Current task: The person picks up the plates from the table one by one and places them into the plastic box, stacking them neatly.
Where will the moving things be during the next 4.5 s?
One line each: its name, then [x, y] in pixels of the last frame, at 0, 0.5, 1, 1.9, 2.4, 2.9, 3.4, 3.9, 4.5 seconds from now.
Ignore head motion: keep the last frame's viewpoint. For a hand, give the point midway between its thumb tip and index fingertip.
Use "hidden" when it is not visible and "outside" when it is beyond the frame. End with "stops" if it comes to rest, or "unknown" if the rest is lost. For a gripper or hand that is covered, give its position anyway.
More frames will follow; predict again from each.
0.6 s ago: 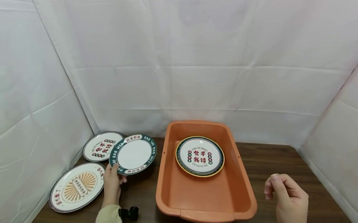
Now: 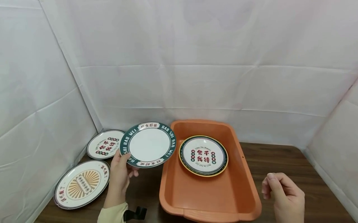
white plate with teal rim: [148, 145] [174, 152] [202, 164] [207, 167] [209, 151] [211, 132] [210, 131] [208, 133] [205, 142]
left hand: [133, 147] [154, 148] [177, 156] [179, 155] [181, 140] [183, 123] [183, 123] [185, 127] [184, 137]
right hand: [266, 176] [246, 171] [237, 161] [236, 158] [238, 144] [238, 128] [237, 130] [234, 131] [227, 140]

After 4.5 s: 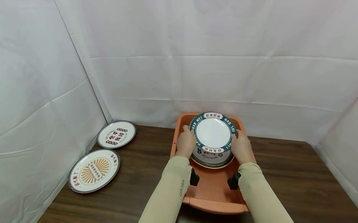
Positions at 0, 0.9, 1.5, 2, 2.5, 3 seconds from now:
white plate with teal rim: [213, 133] [210, 143] [211, 145] stops
left hand: [191, 128] [192, 139] [192, 143] stops
right hand: [234, 130] [230, 144] [230, 149] stops

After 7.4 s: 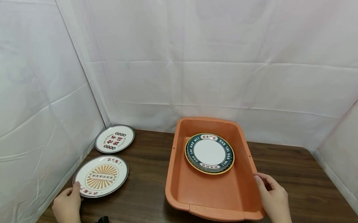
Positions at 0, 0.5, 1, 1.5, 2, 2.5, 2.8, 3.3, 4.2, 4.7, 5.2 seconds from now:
white plate with orange sunburst: [101, 177] [102, 178] [107, 176] [116, 160] [142, 152] [172, 154] [186, 159] [204, 167] [214, 176] [213, 168] [217, 153]
left hand: [83, 184] [84, 186] [90, 181] [99, 169] [123, 160] [151, 160] [164, 162] [180, 167] [191, 176] [188, 159] [191, 142]
right hand: [253, 171] [254, 171] [255, 171] [256, 171] [255, 170] [245, 169] [238, 169] [237, 170] [243, 166] [242, 160] [245, 142]

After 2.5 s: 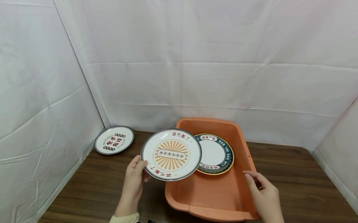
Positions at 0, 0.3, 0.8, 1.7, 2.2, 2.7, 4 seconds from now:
white plate with orange sunburst: [171, 155] [186, 159] [203, 167] [214, 176] [212, 169] [217, 154] [214, 138]
left hand: [151, 161] [164, 163] [179, 168] [191, 177] [187, 160] [191, 143] [192, 128]
right hand: [244, 170] [237, 170] [237, 171] [243, 166] [242, 160] [245, 142] [237, 130]

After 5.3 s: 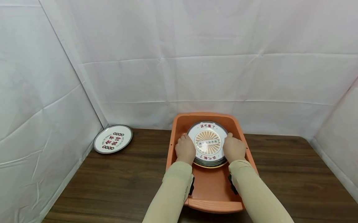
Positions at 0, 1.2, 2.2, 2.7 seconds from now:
left hand: [188, 137] [189, 141] [188, 139] [193, 125]
right hand: [228, 137] [228, 142] [227, 142] [230, 128]

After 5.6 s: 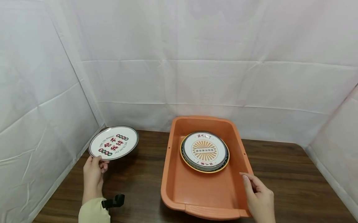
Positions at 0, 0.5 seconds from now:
white plate with red characters: [114, 143] [122, 141]

